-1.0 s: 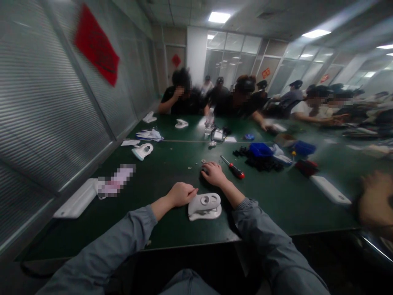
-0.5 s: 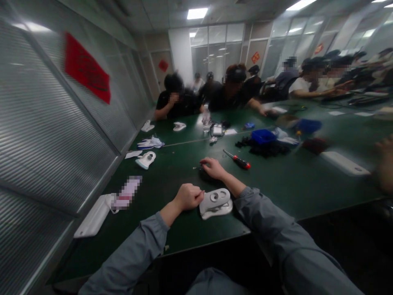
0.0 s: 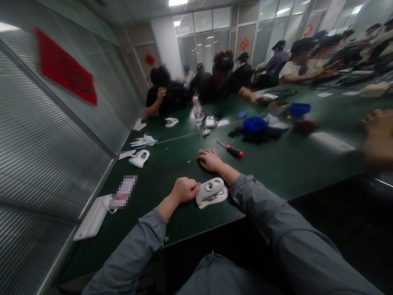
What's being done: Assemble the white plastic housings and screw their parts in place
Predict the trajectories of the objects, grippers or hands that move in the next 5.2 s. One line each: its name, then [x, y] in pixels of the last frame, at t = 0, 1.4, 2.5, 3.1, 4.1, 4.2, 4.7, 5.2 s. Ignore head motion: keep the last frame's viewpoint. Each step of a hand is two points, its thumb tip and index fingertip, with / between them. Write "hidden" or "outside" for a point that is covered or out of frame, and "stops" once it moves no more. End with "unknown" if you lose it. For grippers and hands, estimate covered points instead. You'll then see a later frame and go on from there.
small white caster wheel: [206, 133] [206, 133] [206, 133] [201, 136] [205, 157] stops
left hand: [199, 184]/[193, 192] [199, 183]/[193, 191] [197, 183]/[192, 189] [197, 183]/[193, 187] [197, 182]/[192, 189] [197, 182]/[192, 189] [194, 176]/[196, 176] [191, 176]/[195, 173]
right hand: [201, 162]/[198, 159] [202, 160]/[199, 158] [199, 153]/[196, 152] [203, 138]/[200, 133] [208, 160]/[204, 156] [207, 161]/[204, 157] [210, 159]/[207, 153] [212, 159]/[209, 150]

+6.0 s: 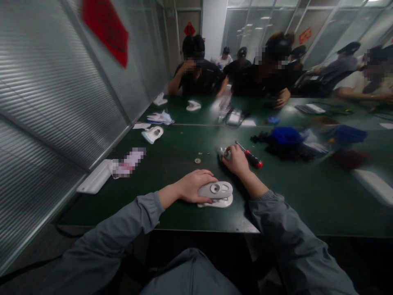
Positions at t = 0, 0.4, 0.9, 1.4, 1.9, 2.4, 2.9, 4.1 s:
white plastic housing: [215, 193] [216, 191] [207, 173] stops
small white caster wheel: [224, 153] [224, 154] [221, 157] [223, 155] [219, 160] [226, 154] [228, 154] [220, 159]
left hand: [210, 201]/[219, 182] [212, 200]/[218, 181] [207, 179]/[207, 165] stops
right hand: [224, 156]/[226, 152] [222, 157]/[221, 150] [218, 160]/[218, 152] [220, 158]/[223, 157] [216, 164]/[219, 163] [223, 154]/[225, 154] [221, 155]/[225, 155] [214, 163]/[219, 156]

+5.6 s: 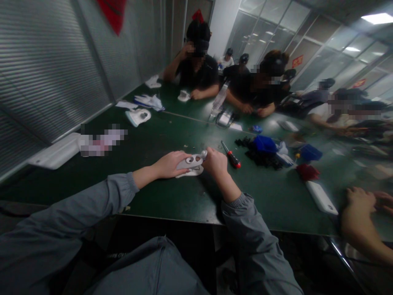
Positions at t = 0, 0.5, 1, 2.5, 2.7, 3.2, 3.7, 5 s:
small white caster wheel: [204, 153] [205, 153] [205, 154] [205, 154] [205, 155] [209, 152] [212, 143] [189, 157]
left hand: [189, 171]/[193, 158] [189, 171]/[192, 158] [189, 171]/[193, 158] [189, 171]/[193, 158] [189, 171]/[193, 158] [189, 171]/[192, 158] [189, 171]/[192, 157] [183, 161]/[188, 153]
right hand: [200, 156]/[206, 154] [200, 156]/[206, 156] [198, 158]/[202, 159] [198, 160]/[200, 161] [201, 155]/[206, 156] [203, 152]/[210, 153] [209, 148]/[213, 142] [193, 163]/[190, 147]

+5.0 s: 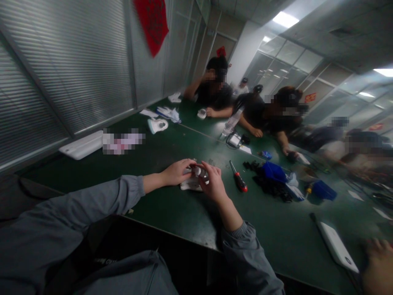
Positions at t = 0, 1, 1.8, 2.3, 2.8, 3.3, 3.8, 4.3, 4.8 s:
left hand: [192, 174]/[198, 167] [200, 176]/[198, 169] [199, 176]/[199, 170] stops
right hand: [201, 178]/[201, 162] [209, 170]/[204, 167] stops

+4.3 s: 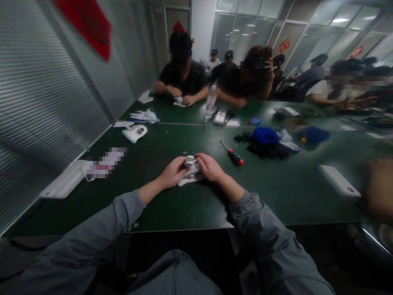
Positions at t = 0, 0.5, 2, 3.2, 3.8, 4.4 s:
white plastic housing: [190, 173] [190, 173] [190, 172] [190, 172] [190, 172] [180, 176]
small white caster wheel: [190, 161] [191, 161] [189, 159] [190, 159] [190, 159] [179, 161]
left hand: [188, 168]/[191, 163] [189, 169]/[191, 163] [190, 168]/[190, 164] [189, 168]/[190, 163] [189, 169]/[190, 163] [167, 171]/[166, 161]
right hand: [197, 159]/[192, 158] [197, 159]/[192, 157] [197, 159]/[192, 158] [197, 159]/[192, 158] [197, 159]/[192, 158] [193, 167]/[190, 170]

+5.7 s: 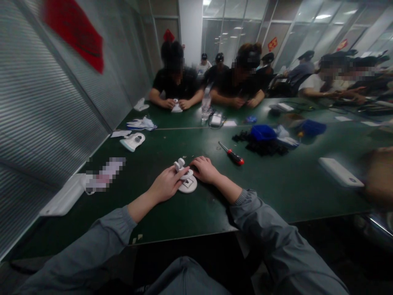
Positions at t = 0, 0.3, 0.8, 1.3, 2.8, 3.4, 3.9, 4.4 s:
white plastic housing: [186, 180] [171, 168] [173, 172] [179, 179] [177, 178] [177, 181] [178, 178] [178, 177]
small white caster wheel: [179, 165] [163, 153] [168, 156] [172, 159] stops
small metal washer: hidden [190, 168] [191, 164] [180, 174] hidden hidden hidden hidden
left hand: [181, 180]/[188, 167] [165, 163]/[171, 157] [167, 165]/[174, 161] [175, 173]/[181, 165] [176, 174]/[182, 166] [175, 178]/[183, 168] [176, 177]/[183, 167] [176, 175]/[181, 164]
right hand: [190, 171]/[191, 167] [191, 171]/[191, 166] [191, 166]/[192, 165] [184, 177]/[182, 175] [178, 172]/[188, 172] [178, 175]/[188, 175] stops

